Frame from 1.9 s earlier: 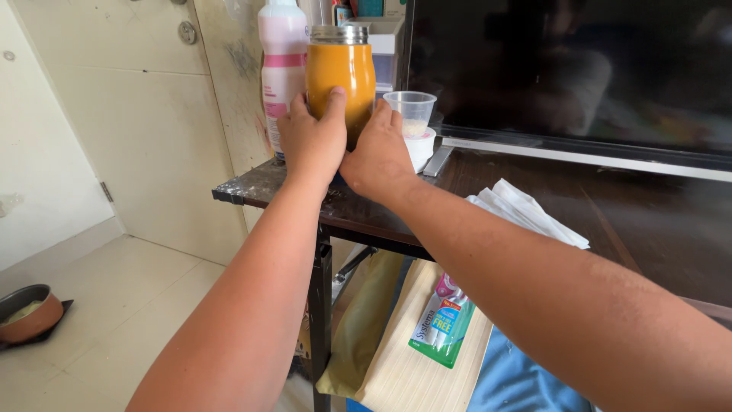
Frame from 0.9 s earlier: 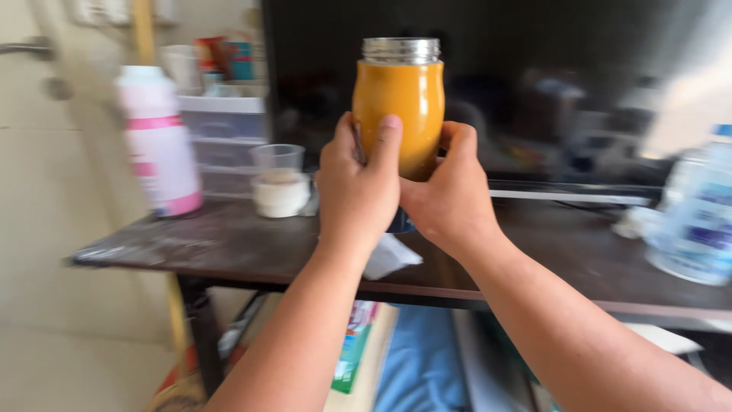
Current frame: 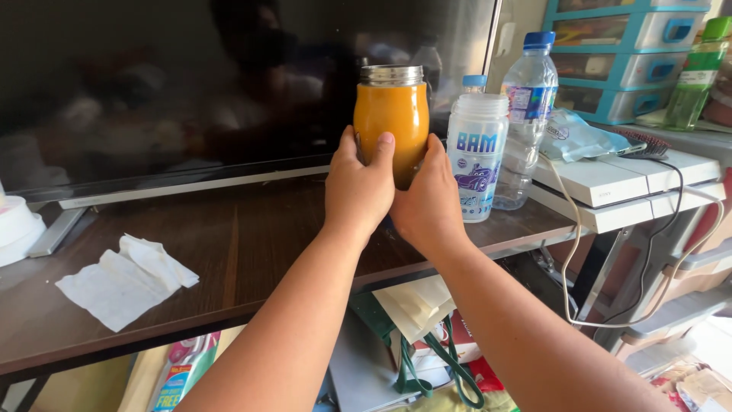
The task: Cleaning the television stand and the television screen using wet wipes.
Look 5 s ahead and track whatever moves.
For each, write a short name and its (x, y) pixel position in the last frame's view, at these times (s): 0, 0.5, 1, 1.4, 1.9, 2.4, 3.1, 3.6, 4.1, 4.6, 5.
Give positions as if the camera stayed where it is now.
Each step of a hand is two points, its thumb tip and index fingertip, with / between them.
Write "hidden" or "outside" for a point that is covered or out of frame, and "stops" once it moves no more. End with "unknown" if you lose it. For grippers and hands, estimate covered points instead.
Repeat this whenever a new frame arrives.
orange metal tumbler: (391, 147) (412, 137) stops
white and pink powder bottle: outside outside outside outside outside outside outside (260, 113) (349, 138) (329, 165) (329, 165)
left hand: (389, 137)/(352, 127) (395, 157)/(370, 129) (83, 130)/(56, 94) outside outside outside outside (283, 172)/(232, 125) (377, 178)/(324, 141) (325, 174)/(275, 135) (71, 239)/(97, 198)
right hand: (382, 184)/(434, 137) (395, 214)/(435, 143) (116, 219)/(133, 139) outside outside outside outside (256, 204)/(279, 140) (362, 193)/(375, 159) (330, 221)/(333, 164) (114, 288)/(110, 243)

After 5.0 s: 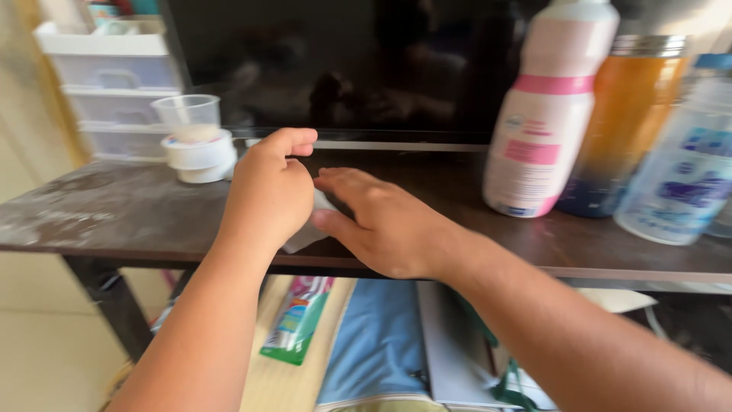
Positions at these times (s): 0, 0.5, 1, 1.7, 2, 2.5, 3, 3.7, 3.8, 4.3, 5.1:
white wet wipe: (311, 227) (286, 201) (262, 175) (253, 172) (265, 177) (148, 193) (61, 186) (48, 193) (49, 190) (40, 185) (44, 164)
left hand: (292, 165)/(313, 135) (293, 171)/(301, 165) (300, 174)/(301, 185) (298, 180)/(291, 176) (226, 184)/(232, 184) (74, 192)/(93, 190) outside outside outside outside outside
right hand: (325, 213)/(322, 175) (266, 238)/(250, 221) (274, 224)/(259, 194) (269, 218)/(267, 175) (240, 224)/(247, 185) (79, 240)/(107, 198) outside/(54, 178) outside/(35, 189) outside/(38, 188) outside/(32, 189) outside/(45, 163)

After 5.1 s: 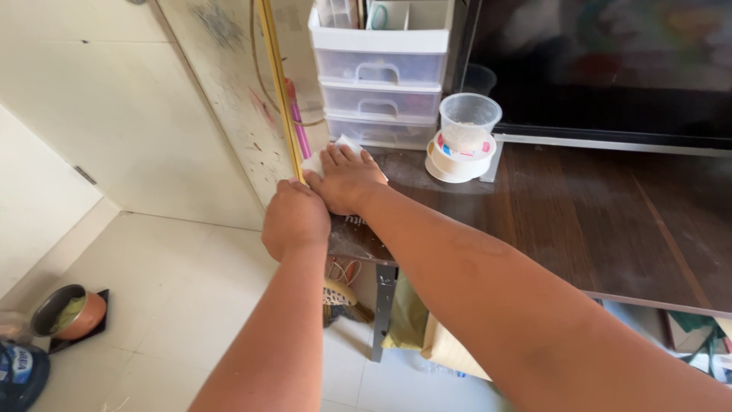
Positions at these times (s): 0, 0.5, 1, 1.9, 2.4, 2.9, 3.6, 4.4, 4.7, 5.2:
white wet wipe: (341, 158) (386, 167) (409, 178) (372, 180) (347, 169) (326, 182) (368, 201) (354, 210) (325, 230) (340, 171)
left hand: (294, 182)/(300, 196) (296, 180)/(298, 194) (297, 183)/(300, 196) (290, 179)/(299, 193) (284, 176)/(298, 185) (269, 178)/(290, 175) (286, 173)/(297, 177) (247, 159)/(281, 159) (213, 173)/(266, 166) (297, 157)/(302, 149)
right hand: (306, 176)/(323, 151) (356, 171)/(383, 147) (373, 183)/(410, 157) (340, 197)/(369, 161) (327, 189)/(340, 157) (306, 209)/(311, 182) (349, 228)/(356, 191) (323, 240)/(334, 202) (286, 281)/(284, 233) (306, 202)/(315, 174)

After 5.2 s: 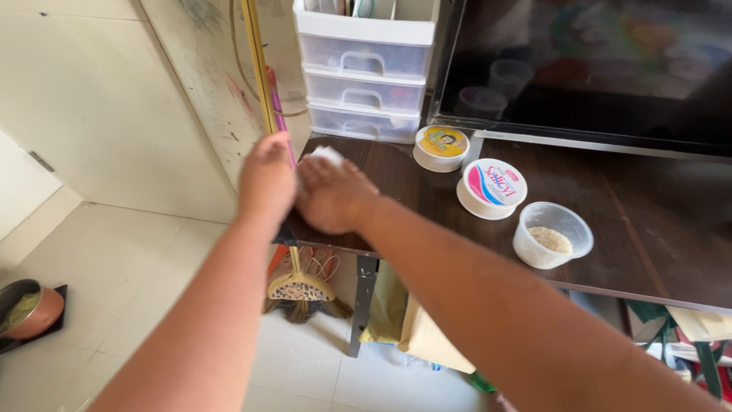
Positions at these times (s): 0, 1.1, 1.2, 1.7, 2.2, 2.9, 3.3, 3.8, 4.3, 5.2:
white wet wipe: (326, 159) (383, 158) (388, 159) (389, 181) (366, 212) (366, 212) (366, 212) (371, 157) (430, 139) (453, 138)
white tub with yellow lid: (441, 148) (441, 148) (441, 148) (441, 148) (445, 142) (353, 133) (325, 141) (336, 149) stops
left hand: (281, 144)/(285, 136) (314, 174)/(321, 165) (315, 174)/(322, 165) (321, 171)/(326, 163) (335, 174)/(333, 165) (321, 170)/(316, 151) (316, 174)/(309, 149) (312, 178)/(311, 147) (318, 181)/(314, 149) (315, 184)/(312, 149)
right hand: (290, 191)/(299, 163) (333, 166)/(373, 142) (336, 168)/(378, 144) (349, 194)/(383, 171) (414, 181)/(435, 144) (344, 157)/(358, 139) (318, 158)/(319, 146) (348, 179)/(382, 155) (382, 150)/(438, 137) (382, 138)/(450, 128)

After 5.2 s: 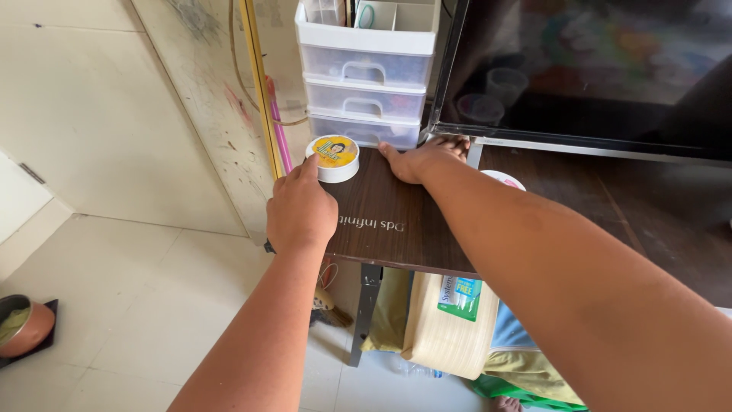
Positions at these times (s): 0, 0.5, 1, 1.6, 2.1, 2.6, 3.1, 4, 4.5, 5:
white wet wipe: (452, 142) (454, 143) (454, 139) (437, 139) (403, 174) (385, 182) (393, 197) stops
clear plastic cup of rice: (574, 238) (574, 238) (574, 238) (574, 238) (574, 238) (574, 238) (574, 238) (574, 238) (574, 238) (586, 251)
white tub with pink and blue lid: (503, 180) (503, 180) (503, 180) (503, 180) (503, 180) (503, 180) (494, 200) (323, 137) (334, 140) (334, 140)
right hand: (380, 143)/(448, 132) (377, 154)/(430, 132) (375, 150)/(439, 128) (367, 164)/(430, 138) (345, 215)/(388, 173) (361, 231)/(389, 166) (460, 200)/(482, 176) (315, 151)/(330, 124) (399, 171)/(406, 136) (544, 272)/(494, 192)

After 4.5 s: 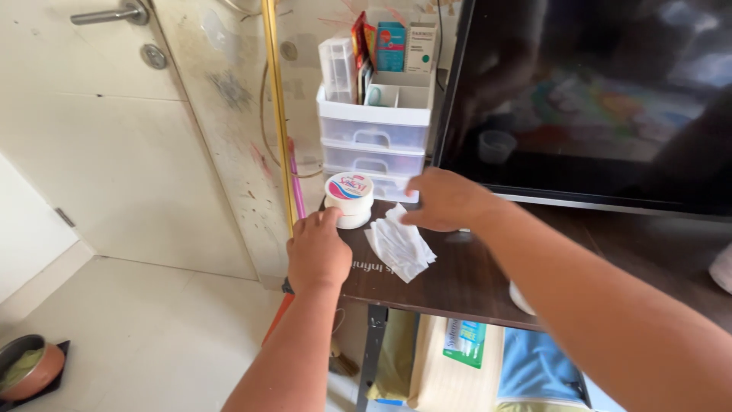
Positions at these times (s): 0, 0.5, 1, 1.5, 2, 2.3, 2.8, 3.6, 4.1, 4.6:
white wet wipe: (399, 244) (399, 244) (399, 244) (399, 244) (399, 244) (389, 231) (433, 206) (495, 237) (503, 229) (611, 258)
clear plastic cup of rice: (520, 298) (566, 297) (546, 273) (361, 165) (344, 170) stops
left hand: (332, 237)/(336, 214) (332, 239)/(336, 214) (334, 240)/(337, 213) (329, 238)/(332, 214) (328, 238)/(330, 213) (334, 237)/(332, 214) (332, 240)/(334, 222) (339, 241)/(343, 236) (386, 246)/(391, 249) (431, 258)/(434, 260)
right hand: (405, 224)/(411, 194) (532, 317)/(488, 244) (541, 296)/(510, 249) (360, 182)/(358, 132) (345, 179)/(359, 138) (363, 254)/(380, 228) (383, 221)/(428, 201) (466, 262)/(489, 230) (469, 260)/(489, 225) (577, 266)/(599, 243)

